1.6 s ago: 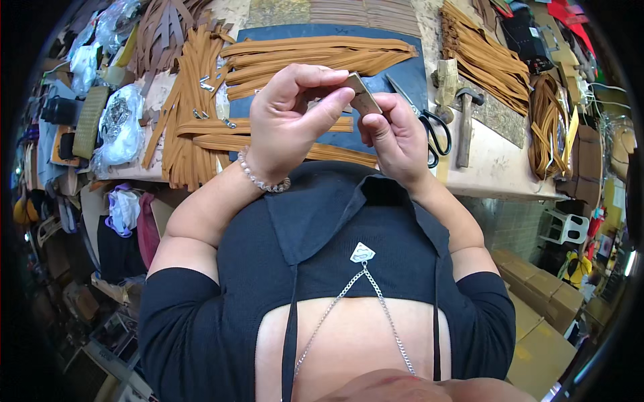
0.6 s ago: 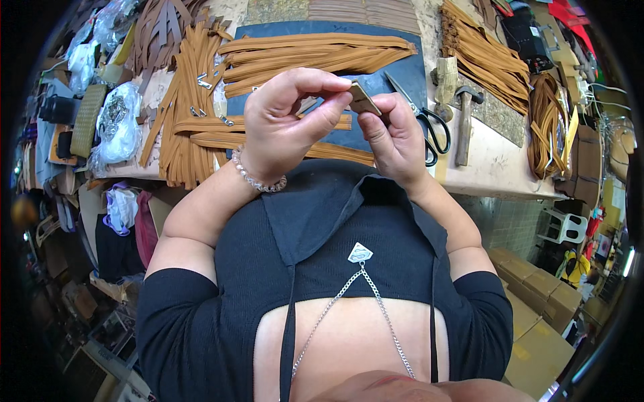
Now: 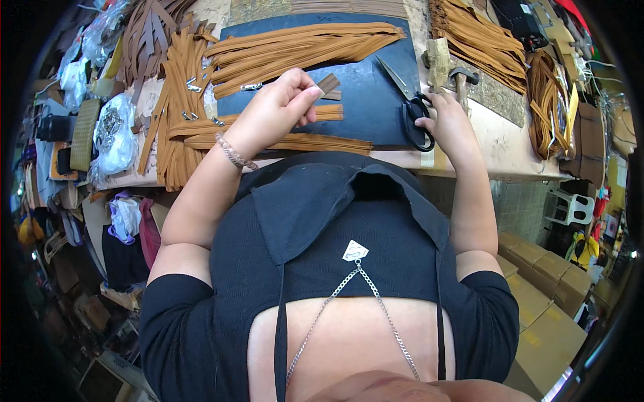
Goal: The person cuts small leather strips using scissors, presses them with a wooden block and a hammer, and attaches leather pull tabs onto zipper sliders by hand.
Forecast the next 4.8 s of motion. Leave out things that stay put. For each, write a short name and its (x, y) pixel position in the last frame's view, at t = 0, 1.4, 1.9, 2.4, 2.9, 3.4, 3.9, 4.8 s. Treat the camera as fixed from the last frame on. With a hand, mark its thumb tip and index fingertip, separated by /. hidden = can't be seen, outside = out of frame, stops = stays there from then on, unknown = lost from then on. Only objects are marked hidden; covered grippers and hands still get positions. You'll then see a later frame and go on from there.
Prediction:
black-handled scissors: (411, 100) (371, 129) (403, 133) (480, 120) (491, 117) stops
tan zipper with slider: (229, 122) (229, 122) (229, 122) (229, 122) (229, 122) (229, 122) (229, 122) (259, 116)
folded brown leather piece: (328, 83) (343, 82) hidden hidden hidden hidden hidden hidden
small brown leather tab: (332, 96) (332, 96) (332, 96) (332, 96) (332, 96) (331, 78) (402, 88) (379, 91)
small brown leather tab: hidden hidden hidden hidden hidden (327, 74) (341, 72) (338, 81)
left hand: (318, 93)/(315, 96) (331, 87)/(333, 95) (328, 98)/(323, 85) (182, 57)/(180, 49) (318, 138)/(322, 131) (325, 87)/(323, 74) (343, 82)/(345, 65) (334, 128)/(343, 108)
right hand: (420, 118)/(430, 99) (370, 157)/(374, 152) (399, 161)/(421, 141) (473, 128)/(487, 124) (405, 84)/(410, 75) (338, 88)/(337, 73) (404, 87)/(407, 88) (380, 94)/(378, 91)

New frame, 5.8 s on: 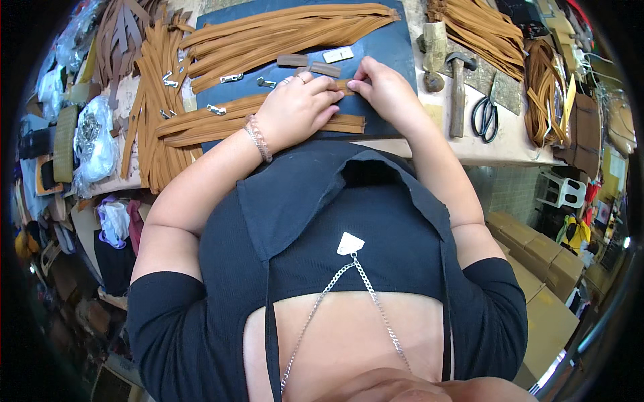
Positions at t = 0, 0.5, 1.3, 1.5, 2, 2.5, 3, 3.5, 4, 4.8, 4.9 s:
wooden-handled hammer: (458, 91) (458, 91) (458, 91) (458, 91) (458, 91) (458, 91) (458, 91) (458, 91) (458, 91) (414, 115) (397, 119)
tan zipper with slider: (247, 107) (255, 101) (259, 100) (260, 101) (254, 100) (255, 99) (249, 100) (249, 101) (257, 105) stops
small brown leather tab: (351, 87) (355, 99) (355, 101) (353, 94) (346, 99) (354, 98) (345, 99) (346, 98) (351, 98) stops
left hand: (330, 108)/(340, 90) (329, 98)/(328, 94) (339, 99)/(335, 87) (338, 100)/(337, 90) (333, 103)/(337, 98) (328, 102)/(342, 100) (328, 99)/(339, 100) (338, 100)/(341, 100) (340, 101)/(338, 97) (331, 96)/(326, 86) (333, 96)/(327, 86)
right hand: (352, 84)/(360, 78) (367, 103)/(367, 99) (352, 101)/(360, 98) (352, 100)/(356, 94) (357, 105)/(357, 98) (362, 100)/(361, 90) (356, 101)/(357, 94) (353, 103)/(357, 98) (420, 95)/(428, 85) (398, 153)/(403, 127) (394, 153)/(400, 128)

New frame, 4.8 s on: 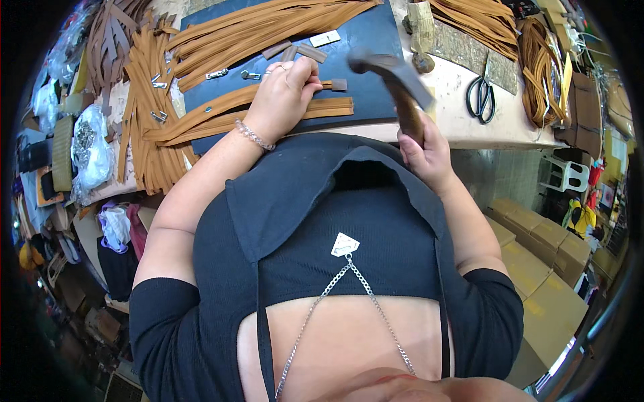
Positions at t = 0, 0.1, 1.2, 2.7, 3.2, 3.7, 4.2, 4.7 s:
black-handled scissors: (481, 85) (481, 85) (481, 85) (394, 121) (361, 133) (434, 103) (492, 101) (499, 100)
wooden-handled hammer: (402, 95) (386, 101) (453, 78) stops
tan zipper with slider: (236, 98) (237, 97) (294, 76) (229, 50) (232, 49) (181, 55) hidden hidden
small brown leather tab: (339, 85) (339, 84) (338, 80) (306, 91) (304, 91) (251, 72) hidden hidden
left hand: (318, 84)/(311, 75) (319, 84)/(312, 74) (335, 75)/(336, 70) (291, 92)/(296, 85) (293, 91)/(297, 87) (219, 73)/(229, 66) unknown
right hand: (390, 136)/(394, 110) (386, 137)/(391, 112) (340, 89)/(346, 82) (421, 163)/(395, 130) (387, 184)/(389, 135) (430, 105)/(428, 98) (483, 102)/(497, 103) (451, 76)/(458, 69)

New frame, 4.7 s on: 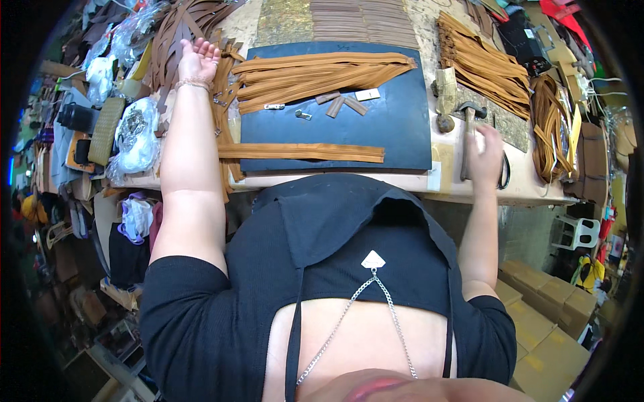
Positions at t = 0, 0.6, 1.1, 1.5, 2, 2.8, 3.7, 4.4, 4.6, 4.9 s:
tan zipper tape: (297, 151) (306, 140) (340, 136) (345, 143) (330, 154) (335, 150) (342, 149) (342, 154) (356, 151) (359, 146)
left hand: (185, 40)/(199, 42) (230, 43)/(214, 39) (360, 124)/(357, 124) (353, 130)/(349, 129) (346, 124)/(347, 129) (349, 132)/(349, 133) (348, 127)/(348, 108) (348, 129)/(345, 108) (352, 131)/(352, 121) (348, 133)/(350, 123)
right hand: (469, 135)/(476, 128) (383, 146)/(388, 140) (383, 113)/(383, 107) (369, 121)/(366, 118) (358, 133)/(353, 136) (367, 130)/(360, 129) (369, 125)/(360, 121) (363, 129)/(359, 124) (364, 131)/(359, 126) (361, 136)/(359, 133)

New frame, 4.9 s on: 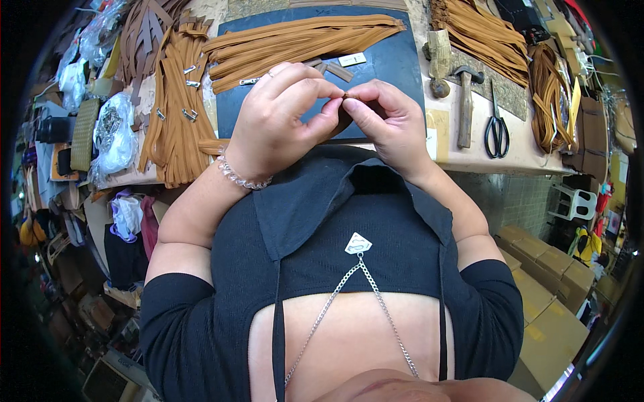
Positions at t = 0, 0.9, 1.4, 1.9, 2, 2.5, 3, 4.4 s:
tan zipper tape: (340, 123) (320, 137) (358, 151) (352, 145) (352, 145) (369, 143) stops
metal zipper slider: hidden hidden hidden (327, 122) (328, 121) (326, 91) (337, 111) (350, 106)
left hand: (331, 103)/(333, 92) (324, 95)/(314, 97) (265, 58)/(263, 53) (320, 107)/(321, 111) (324, 107)/(327, 113) (318, 95)/(328, 93) (326, 122)/(323, 114) (335, 101)/(340, 114)
right hand: (347, 106)/(344, 102) (343, 110)/(339, 110) (427, 116)/(419, 76) (346, 117)/(335, 99) (337, 118)/(328, 99) (368, 101)/(361, 92) (357, 125)/(350, 111) (355, 110)/(351, 100)

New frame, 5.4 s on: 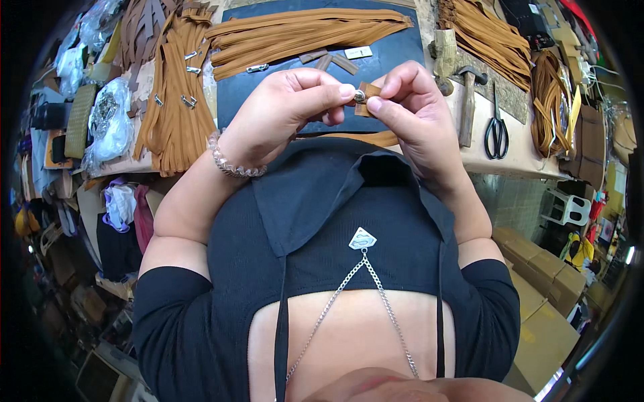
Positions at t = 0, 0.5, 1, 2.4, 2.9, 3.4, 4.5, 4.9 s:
tan zipper tape: (377, 138) (367, 138) (368, 137) (380, 136) (379, 138) (375, 136) (387, 117) (369, 135)
metal zipper slider: (358, 95) (357, 91) (359, 87) (361, 93) (365, 101) (366, 100) (374, 129) (359, 105)
left hand: (343, 89)/(347, 101) (340, 81)/(345, 96) (345, 77)/(347, 97) (352, 86)/(350, 101) (355, 101)/(352, 106) (354, 112)/(351, 102) (362, 141)/(366, 117) (345, 113)/(341, 110)
right hand: (372, 103)/(375, 88) (363, 108)/(369, 93) (371, 100)/(376, 93) (372, 103)/(384, 66) (371, 109)/(389, 81) (372, 112)/(393, 87) (372, 125)/(396, 104) (366, 126)/(392, 98)

